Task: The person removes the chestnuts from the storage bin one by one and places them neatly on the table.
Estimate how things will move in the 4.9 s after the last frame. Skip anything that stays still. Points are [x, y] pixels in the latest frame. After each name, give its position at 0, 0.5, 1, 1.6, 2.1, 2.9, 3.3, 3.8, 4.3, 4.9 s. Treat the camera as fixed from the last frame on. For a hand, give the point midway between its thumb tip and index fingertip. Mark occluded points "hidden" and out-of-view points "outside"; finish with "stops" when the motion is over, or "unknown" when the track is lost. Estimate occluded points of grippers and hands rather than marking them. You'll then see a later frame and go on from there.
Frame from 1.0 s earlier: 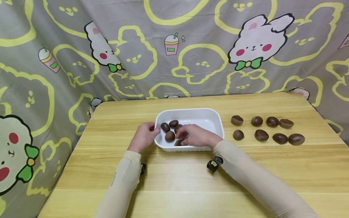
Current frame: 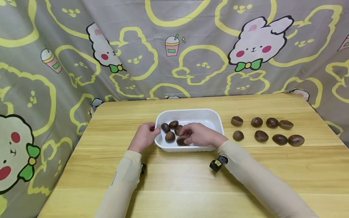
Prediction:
brown chestnut: [182, 141] [189, 134] [199, 129] [209, 124] [223, 126] [240, 142] [237, 150] [239, 150] stops
right hand: [182, 140] [190, 133] [201, 128] [211, 123] [225, 124] [243, 140] [241, 148] [242, 149] [243, 150] [245, 148]

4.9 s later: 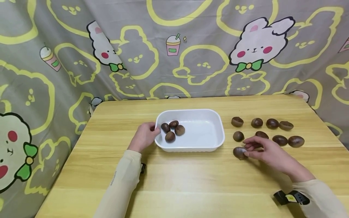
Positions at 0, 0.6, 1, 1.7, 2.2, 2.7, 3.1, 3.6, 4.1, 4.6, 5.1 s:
brown chestnut: [179, 130] [179, 130] [179, 130] [179, 130] [179, 130] [179, 130] [179, 131] [179, 132] [179, 131] [186, 128] [192, 127]
right hand: [245, 148] [234, 135] [206, 126] [185, 127] [179, 128] [177, 129] [178, 131] [178, 132] [177, 131] [184, 127] [190, 125]

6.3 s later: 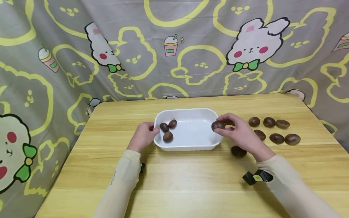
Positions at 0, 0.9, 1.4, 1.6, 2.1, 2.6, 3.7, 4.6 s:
brown chestnut: [218, 127] [247, 135] [260, 146] [261, 148] [261, 151] stops
right hand: [217, 126] [249, 133] [261, 145] [261, 148] [260, 150] [259, 151] [241, 131] [175, 132]

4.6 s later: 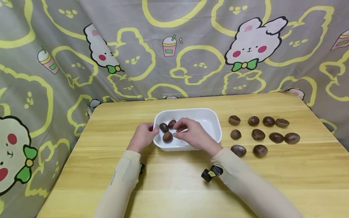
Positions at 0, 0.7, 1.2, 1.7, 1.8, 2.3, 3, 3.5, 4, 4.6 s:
brown chestnut: [167, 137] [167, 137] [168, 137] [167, 138] [167, 138] [167, 138] [171, 134] [180, 129] [190, 126] [200, 123]
right hand: [174, 132] [167, 135] [166, 137] [166, 137] [166, 137] [166, 138] [170, 134] [179, 129] [190, 125] [200, 122]

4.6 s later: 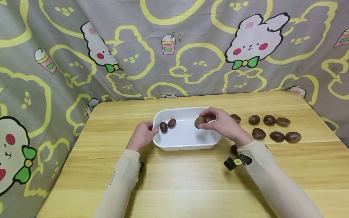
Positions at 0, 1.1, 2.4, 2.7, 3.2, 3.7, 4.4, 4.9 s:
brown chestnut: [200, 122] [219, 120] [245, 127] [254, 128] [268, 135] [280, 145] [280, 152] [280, 152]
right hand: [200, 121] [220, 119] [246, 124] [256, 126] [271, 133] [282, 143] [283, 151] [284, 151]

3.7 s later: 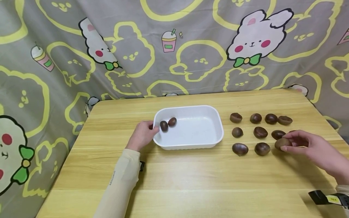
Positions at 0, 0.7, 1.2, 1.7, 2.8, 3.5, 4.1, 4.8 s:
right hand: [285, 142] [285, 150] [286, 149] [288, 149] [251, 117] [190, 112] [174, 118] [171, 122]

